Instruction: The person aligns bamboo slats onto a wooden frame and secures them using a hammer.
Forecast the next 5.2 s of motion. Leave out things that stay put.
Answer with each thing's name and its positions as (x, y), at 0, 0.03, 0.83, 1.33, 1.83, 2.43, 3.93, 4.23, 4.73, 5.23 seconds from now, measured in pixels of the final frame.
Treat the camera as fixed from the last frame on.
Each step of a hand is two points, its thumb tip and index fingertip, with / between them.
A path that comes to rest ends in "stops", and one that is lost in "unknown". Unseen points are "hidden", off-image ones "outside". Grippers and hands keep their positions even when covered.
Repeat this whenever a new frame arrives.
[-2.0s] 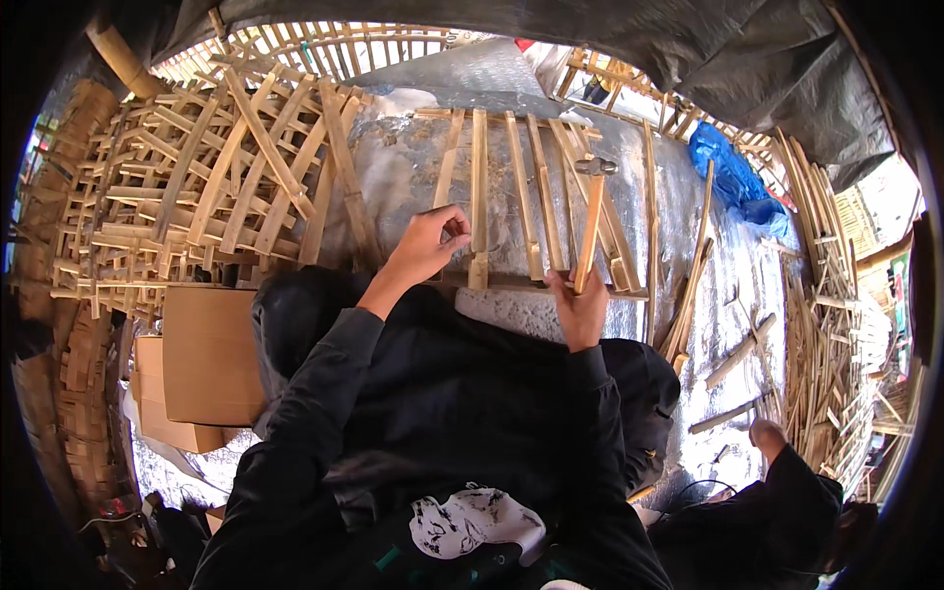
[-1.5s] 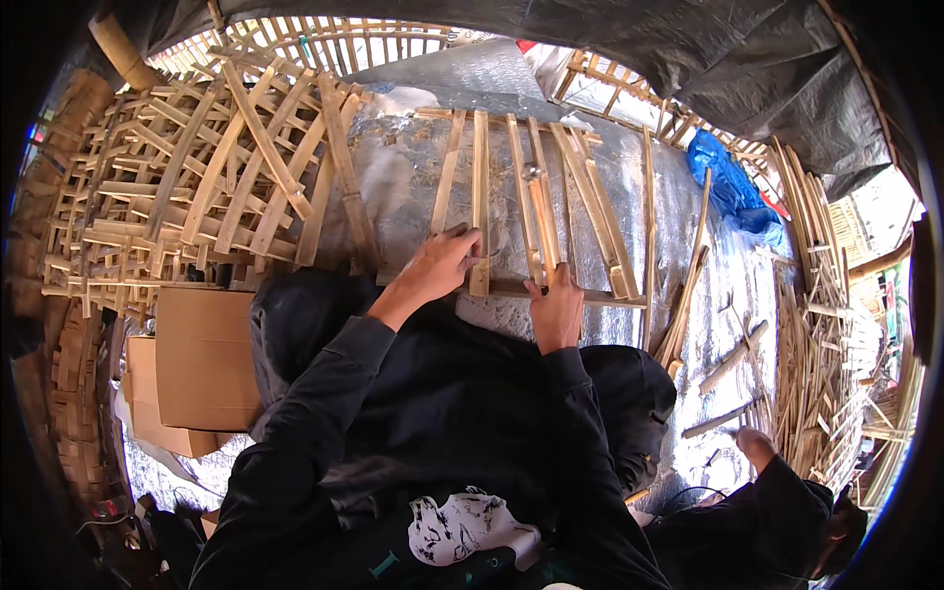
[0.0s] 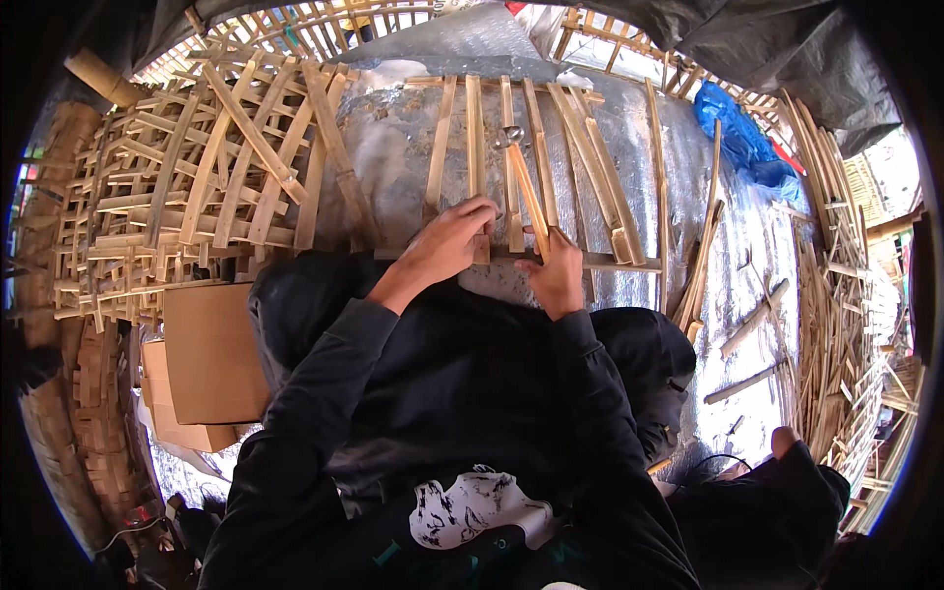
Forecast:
hammer with wooden handle: (528, 192) (527, 192) (498, 205) (496, 205) (508, 195) (501, 198) (510, 192) (511, 192) (508, 193) (520, 194)
left hand: (482, 236)/(490, 224) (484, 237)/(492, 224) (497, 221)/(516, 201) (494, 221)/(512, 203) (486, 220)/(495, 208) (494, 218)/(498, 205) (509, 226)/(506, 220) (509, 226)/(508, 219) (506, 231)/(505, 222) (511, 231)/(510, 226)

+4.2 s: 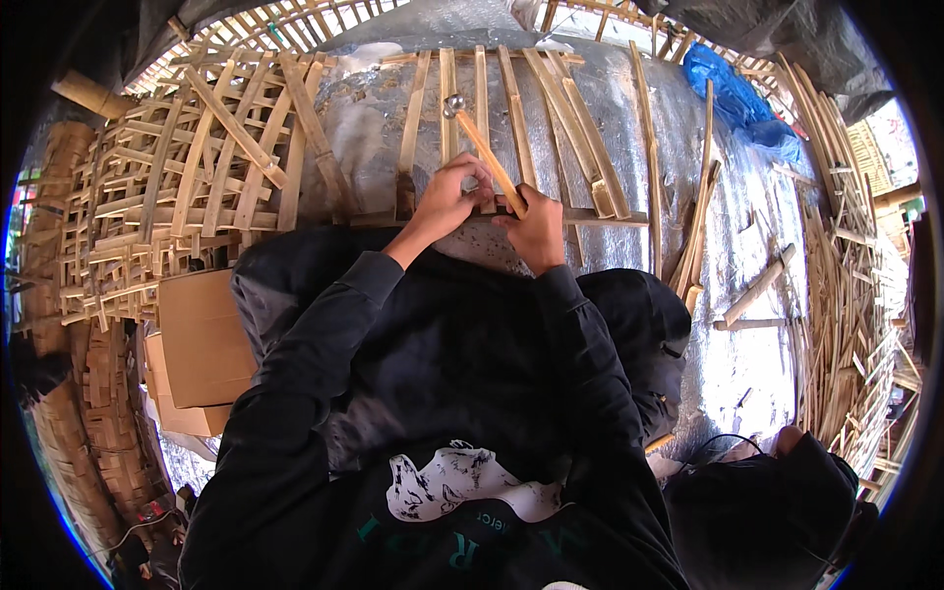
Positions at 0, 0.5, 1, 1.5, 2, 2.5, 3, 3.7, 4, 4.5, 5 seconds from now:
hammer with wooden handle: (487, 158) (484, 159) (495, 159) (540, 203) (539, 202) (531, 221) (538, 203) (535, 203) (532, 211) (538, 204) (534, 227)
right hand: (495, 220)/(512, 204) (496, 219)/(511, 203) (499, 211)/(515, 207) (557, 252)/(575, 270) (559, 260)/(576, 270) (555, 266)/(572, 274) (554, 264)/(572, 267) (551, 264)/(568, 270) (549, 265)/(567, 272) (556, 263)/(574, 271) (550, 275)/(567, 282)

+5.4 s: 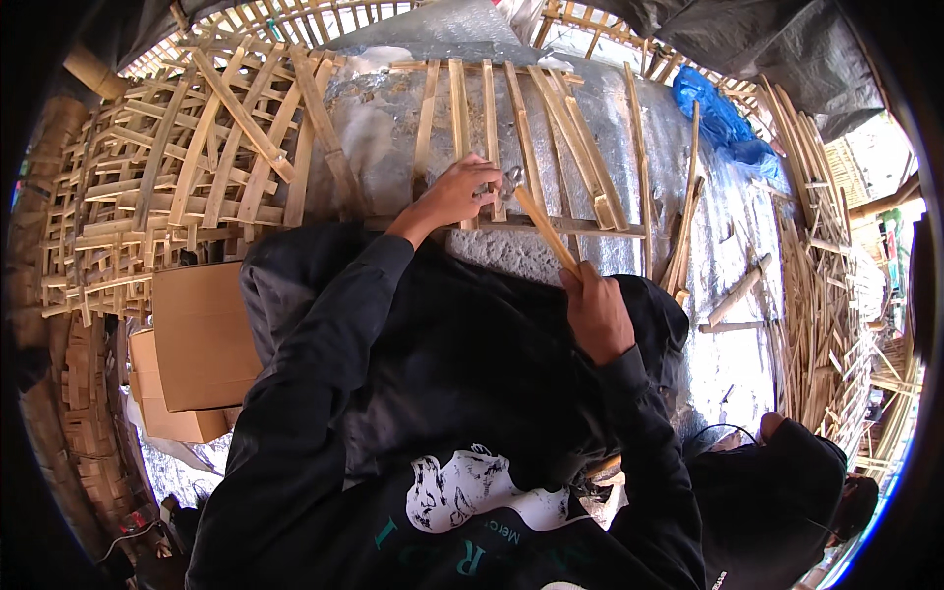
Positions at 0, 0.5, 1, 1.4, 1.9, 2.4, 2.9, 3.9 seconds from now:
hammer with wooden handle: (543, 226) (558, 208) (540, 236) (539, 235) (551, 218) (556, 216) (546, 230) (561, 218)

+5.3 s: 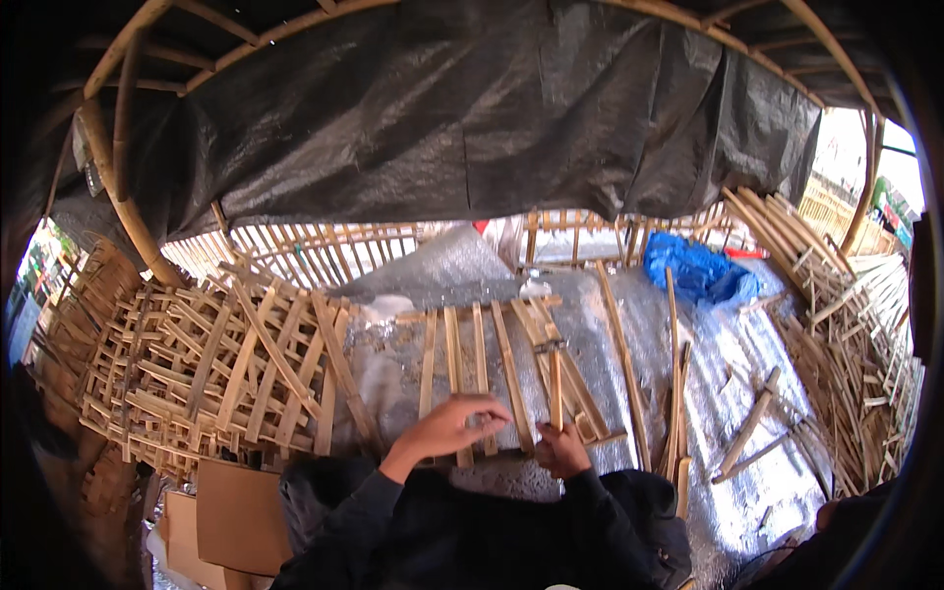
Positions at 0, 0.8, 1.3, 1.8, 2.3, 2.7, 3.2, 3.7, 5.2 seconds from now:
hammer with wooden handle: (556, 386) (555, 391) (552, 393) (550, 395) (548, 394) (547, 394) (546, 394) (545, 393) (527, 419)
left hand: (503, 426)/(505, 421) (493, 438)/(493, 436) (493, 443)/(494, 437) (493, 446)/(494, 439) (492, 448)/(493, 441) (493, 446)/(492, 440) (493, 448)/(492, 442) (485, 431)/(488, 418) (480, 465)/(495, 411)
right hand: (537, 424)/(545, 433) (536, 426)/(546, 434) (534, 429)/(545, 439) (533, 431)/(543, 440) (533, 432)/(541, 441) (532, 434)/(544, 443) (532, 434)/(541, 445) (531, 432)/(541, 444) (526, 457)/(535, 469)

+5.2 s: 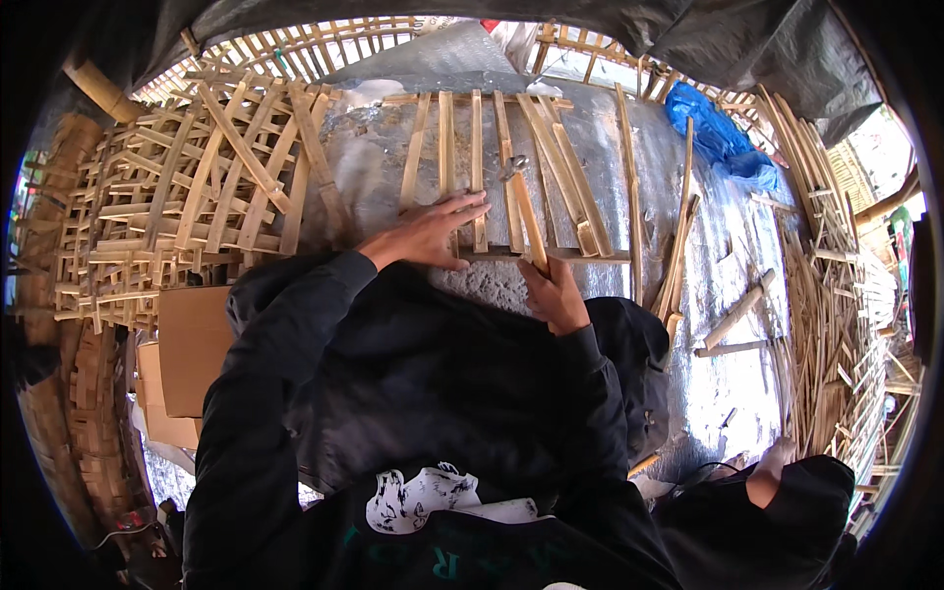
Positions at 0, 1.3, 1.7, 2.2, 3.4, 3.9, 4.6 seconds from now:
hammer with wooden handle: (528, 217) (532, 241) (542, 233) (521, 260) (527, 251) (534, 238) (536, 232)
right hand: (521, 261)/(529, 278) (544, 297)/(551, 312) (547, 289)/(552, 307) (541, 299)/(552, 310) (544, 302)/(556, 309) (542, 296)/(554, 301) (550, 287)/(559, 300)

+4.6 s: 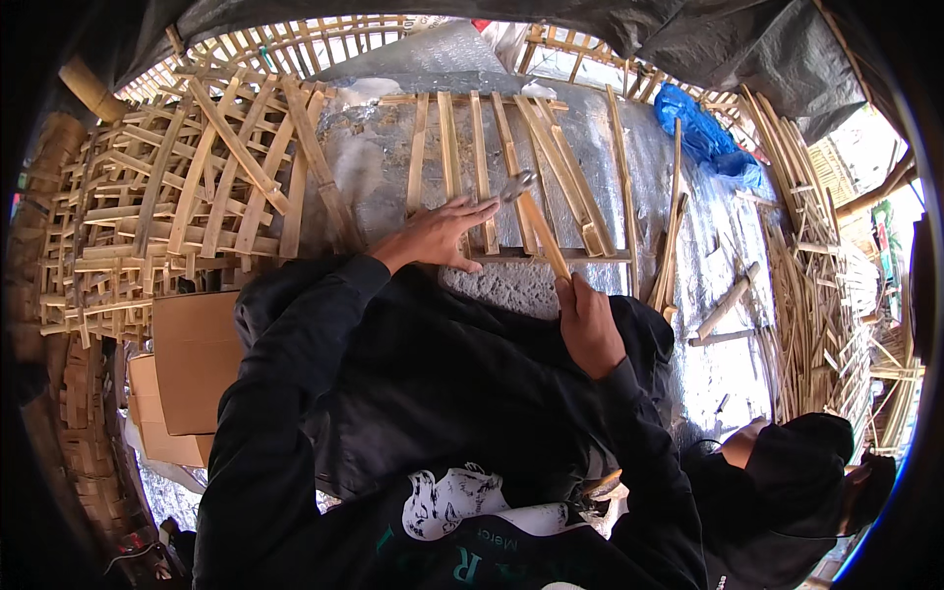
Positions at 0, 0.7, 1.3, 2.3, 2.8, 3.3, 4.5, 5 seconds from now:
hammer with wooden handle: (543, 232) (533, 238) (529, 259) (539, 241) (532, 257) (542, 235) (642, 199) (627, 199)
left hand: (475, 274)/(495, 206) (471, 274)/(490, 209) (475, 273)/(492, 212) (479, 274)/(489, 213) (472, 273)/(492, 212) (465, 272)/(491, 208) (432, 303)/(423, 291) (449, 305)/(444, 243)
right hand: (558, 285)/(566, 297) (551, 291)/(559, 300) (549, 297)/(559, 305) (551, 291)/(561, 302) (554, 293)/(565, 307) (557, 279)/(570, 295) (615, 236)/(614, 252) (602, 237)/(602, 243)

